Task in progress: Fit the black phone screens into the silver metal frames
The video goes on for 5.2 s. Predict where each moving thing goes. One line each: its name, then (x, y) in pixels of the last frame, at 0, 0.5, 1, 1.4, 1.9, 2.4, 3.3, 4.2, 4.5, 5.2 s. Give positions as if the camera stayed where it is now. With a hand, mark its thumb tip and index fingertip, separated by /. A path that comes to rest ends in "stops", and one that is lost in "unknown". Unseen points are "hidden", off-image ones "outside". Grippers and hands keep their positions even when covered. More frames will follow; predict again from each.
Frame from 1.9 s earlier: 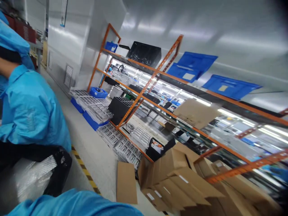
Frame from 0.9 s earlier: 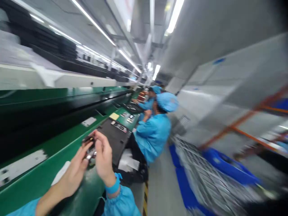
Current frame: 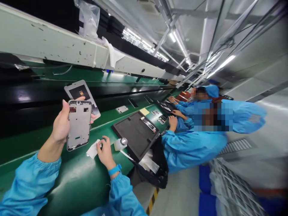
silver metal phone frame: (79, 125) (88, 136) (84, 134) (83, 147) (81, 143) (95, 154) (86, 134) (92, 138) (91, 140) (96, 151)
black phone screen: (81, 96) (103, 115) (100, 111) (89, 133) (91, 125) (124, 145) (116, 151) (102, 134) (99, 137) (93, 150)
left hand: (66, 97)/(84, 98) (85, 106)/(103, 111) (77, 102)/(101, 109) (75, 132)/(90, 131) (76, 125)/(92, 127) (88, 119)/(114, 121) (67, 109)/(86, 103) (91, 122)/(93, 113) (93, 124)/(94, 115) (97, 121)/(111, 129)
right hand: (98, 143)/(99, 146) (115, 133)/(109, 132) (97, 144)/(96, 144) (97, 145)/(98, 146) (97, 153)/(104, 152) (130, 142)/(114, 147) (111, 172)/(110, 144) (94, 157)/(99, 130) (90, 157)/(97, 128) (117, 128)/(107, 145)

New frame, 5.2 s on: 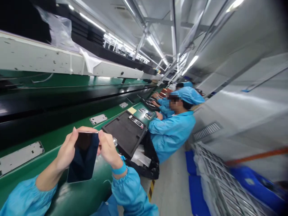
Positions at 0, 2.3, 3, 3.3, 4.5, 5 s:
black phone screen: (84, 157) (106, 110) stops
silver metal phone frame: (98, 119) (98, 119) (138, 97) (133, 99) (83, 128) (86, 144)
black phone screen: hidden (136, 119) (135, 123) (136, 124) (128, 136) (129, 133)
right hand: (102, 130)/(95, 148) (135, 122)/(139, 121) (136, 128)/(138, 123) (138, 130)/(136, 121) (128, 137)/(131, 137) (129, 130)/(130, 129)

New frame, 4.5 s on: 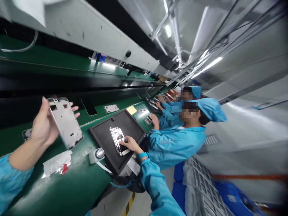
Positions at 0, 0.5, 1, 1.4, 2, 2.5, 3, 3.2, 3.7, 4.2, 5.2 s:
silver metal phone frame: (66, 122) (53, 154) (64, 182) (80, 161) (15, 146) (26, 174) (32, 179) (39, 160) (20, 158) (12, 165) (26, 170)
black phone screen: (119, 140) (121, 138) (93, 139) (75, 145) (1, 99) (61, 128) (93, 165) (63, 178) (55, 182) (56, 175) (27, 168)
left hand: (46, 95)/(62, 97) (46, 122)/(64, 120) (65, 149)/(92, 146) (64, 178)/(87, 147) outside/(32, 106) (11, 137)/(64, 130) outside/(58, 129) outside/(43, 115) outside/(7, 112) outside outside/(19, 142)
right hand: (119, 142)/(123, 143) (121, 134)/(123, 133) (100, 144)/(105, 146) (85, 160)/(86, 138) (65, 164)/(67, 170) (83, 158)/(70, 153) (89, 196)/(74, 167) outside/(66, 175) outside/(55, 183) outside/(54, 176) outside/(49, 154)

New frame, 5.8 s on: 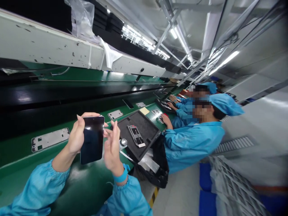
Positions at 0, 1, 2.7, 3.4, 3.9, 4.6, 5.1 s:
silver metal phone frame: (92, 139) (85, 133) hidden hidden hidden hidden hidden
black phone screen: (93, 140) (86, 134) (144, 99) (135, 103) (121, 109) stops
silver metal phone frame: (140, 104) (140, 104) (140, 104) (140, 104) (150, 107) (117, 120) (92, 173)
black phone screen: (136, 136) (136, 136) hidden hidden hidden (157, 129) (127, 150)
left hand: (85, 113)/(100, 117) (71, 103)/(80, 106) (143, 102)/(140, 95) (149, 102)/(153, 94) (153, 109)/(158, 98) (157, 96)/(164, 98) (100, 150)/(128, 159)
right hand: (105, 139)/(105, 120) (98, 150)/(101, 167) unknown

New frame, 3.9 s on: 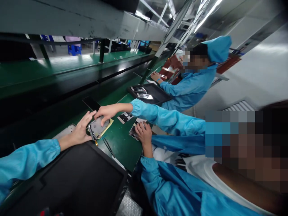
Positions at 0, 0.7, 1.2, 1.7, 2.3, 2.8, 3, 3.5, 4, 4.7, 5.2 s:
silver metal phone frame: (99, 127) outside outside outside outside outside outside outside outside outside outside
right hand: (144, 118)/(137, 124) outside unknown

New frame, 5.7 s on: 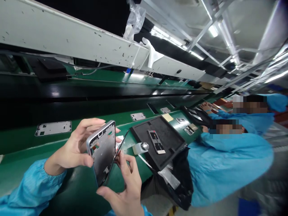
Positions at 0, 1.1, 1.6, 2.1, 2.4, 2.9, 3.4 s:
silver metal phone frame: (103, 153) (104, 137) (109, 164) (107, 149) (99, 141) (100, 141) (100, 148)
black phone screen: (121, 146) (109, 137) (109, 165) (108, 150) (99, 142) (100, 142) (101, 148)
left hand: (91, 163)/(103, 121) (105, 143)/(110, 114) (108, 132)/(123, 133) (105, 117)/(114, 121) (90, 111)/(102, 114) (82, 112)/(102, 114) (79, 117)/(99, 118)
right hand: (98, 192)/(121, 151) (96, 170)/(111, 135) (130, 137)/(111, 144) (122, 138)/(111, 144) (111, 166)/(107, 186) (104, 171)/(101, 177) (118, 167)/(109, 184)

